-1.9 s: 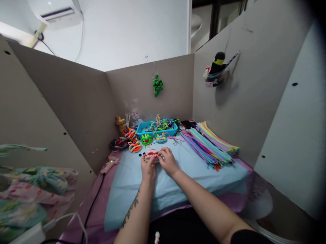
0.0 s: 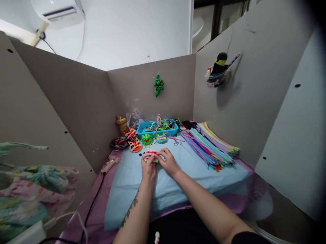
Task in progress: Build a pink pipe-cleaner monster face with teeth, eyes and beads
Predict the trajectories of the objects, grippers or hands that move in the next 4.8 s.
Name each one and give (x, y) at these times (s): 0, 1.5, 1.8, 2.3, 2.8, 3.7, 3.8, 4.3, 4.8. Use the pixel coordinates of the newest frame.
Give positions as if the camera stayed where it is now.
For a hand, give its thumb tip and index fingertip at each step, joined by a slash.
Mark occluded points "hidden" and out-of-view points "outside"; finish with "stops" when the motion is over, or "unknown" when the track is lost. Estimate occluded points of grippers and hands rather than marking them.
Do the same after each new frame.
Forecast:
left hand: (155, 155)/(151, 155) (154, 160)/(156, 157) (154, 160)/(156, 159) (154, 161)/(156, 161) (153, 161)/(154, 161) (154, 161)/(156, 160) stops
right hand: (158, 156)/(156, 155) (159, 159)/(156, 157) (159, 159)/(157, 159) (160, 161)/(158, 161) stops

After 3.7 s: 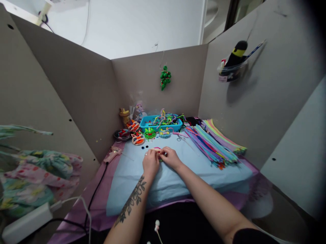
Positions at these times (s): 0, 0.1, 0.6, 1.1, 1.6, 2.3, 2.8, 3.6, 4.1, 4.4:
pink pipe-cleaner monster face: (158, 153) (158, 153) (158, 153) (158, 152) (158, 152) (158, 156) (160, 160) (159, 150) (157, 142) (156, 140)
left hand: (157, 154)/(158, 154) (157, 154)/(159, 153) (158, 154)/(160, 153) (158, 155)/(161, 154) (160, 156)/(162, 156) (146, 149)/(149, 150) (155, 149)/(159, 154) (161, 144)/(162, 149) (162, 146)/(162, 145) (162, 147)/(161, 144)
right hand: (161, 155)/(160, 156) (161, 155)/(160, 156) (161, 155)/(159, 155) (163, 154)/(161, 156) (164, 153)/(162, 155) (165, 149)/(165, 151) (165, 152)/(163, 155) (162, 145)/(162, 146) (164, 142)/(163, 144) (161, 143)/(162, 146)

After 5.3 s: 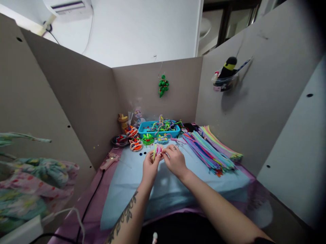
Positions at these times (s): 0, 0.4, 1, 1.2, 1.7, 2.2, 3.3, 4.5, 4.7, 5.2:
pink pipe-cleaner monster face: (157, 151) (157, 158) (157, 155) (157, 155) (158, 156) (158, 155) (156, 153) (158, 160) (160, 161) (158, 163)
left hand: (161, 154)/(159, 151) (160, 156)/(155, 156) (160, 156)/(151, 155) (160, 157)/(150, 155) (161, 159)/(152, 156) (162, 160)/(154, 158) (160, 159)/(151, 157) (158, 163)/(152, 157) (158, 167)/(155, 163) (155, 166)/(157, 165)
right hand: (164, 153)/(162, 154) (162, 156)/(161, 158) (163, 157)/(161, 159) (163, 158)/(160, 160) (163, 159)/(162, 162) (164, 160)/(164, 163) (160, 158)/(161, 160) (164, 166)/(161, 156) (172, 165)/(163, 157) (164, 167)/(162, 167)

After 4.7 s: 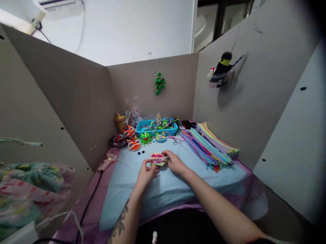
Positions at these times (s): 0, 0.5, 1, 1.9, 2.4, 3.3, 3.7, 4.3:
left hand: (157, 166)/(153, 162) (154, 165)/(156, 164) (157, 164)/(159, 165) (157, 165)/(160, 165) (156, 164)/(159, 164) (156, 164)/(159, 164) (157, 163)/(159, 163) (156, 162)/(158, 161)
right hand: (170, 163)/(161, 156) (162, 166)/(161, 165) (160, 164)/(159, 166) (159, 164)/(157, 166) (159, 164)/(158, 166) (159, 164)/(159, 165) (160, 164)/(158, 164) (158, 161)/(157, 162)

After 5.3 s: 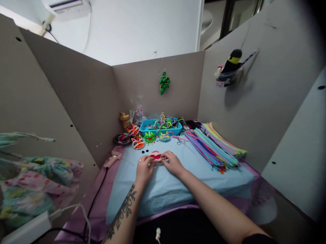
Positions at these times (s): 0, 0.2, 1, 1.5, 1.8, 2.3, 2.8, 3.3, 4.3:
left hand: (154, 162)/(155, 160) (158, 161)/(160, 159) (147, 159)/(148, 154) (148, 163)/(150, 160) (150, 160)/(151, 158) (153, 158)/(152, 150) (151, 160)/(151, 158) (145, 158)/(147, 156) (146, 159)/(148, 158)
right hand: (162, 160)/(160, 159) (162, 160)/(160, 160) (171, 155)/(166, 151) (164, 159)/(162, 158) (163, 159)/(161, 158) (163, 158)/(160, 152) (168, 158)/(165, 157) (170, 156)/(166, 154) (192, 150)/(188, 145)

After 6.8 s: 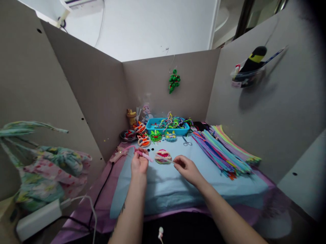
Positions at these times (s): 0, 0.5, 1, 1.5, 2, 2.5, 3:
pink pipe cleaner piece: (144, 155) (141, 157) (139, 154) (159, 155) (160, 157) (159, 158) (159, 162)
left hand: (138, 152)/(137, 150) (134, 152)/(133, 152) (133, 151)/(134, 150) (151, 154)/(149, 152) (152, 155)/(152, 152) (154, 157)/(155, 154) (159, 159)/(160, 157)
right hand: (175, 165)/(173, 164) (174, 167)/(173, 168) (175, 167)/(174, 168) (180, 160)/(178, 161) stops

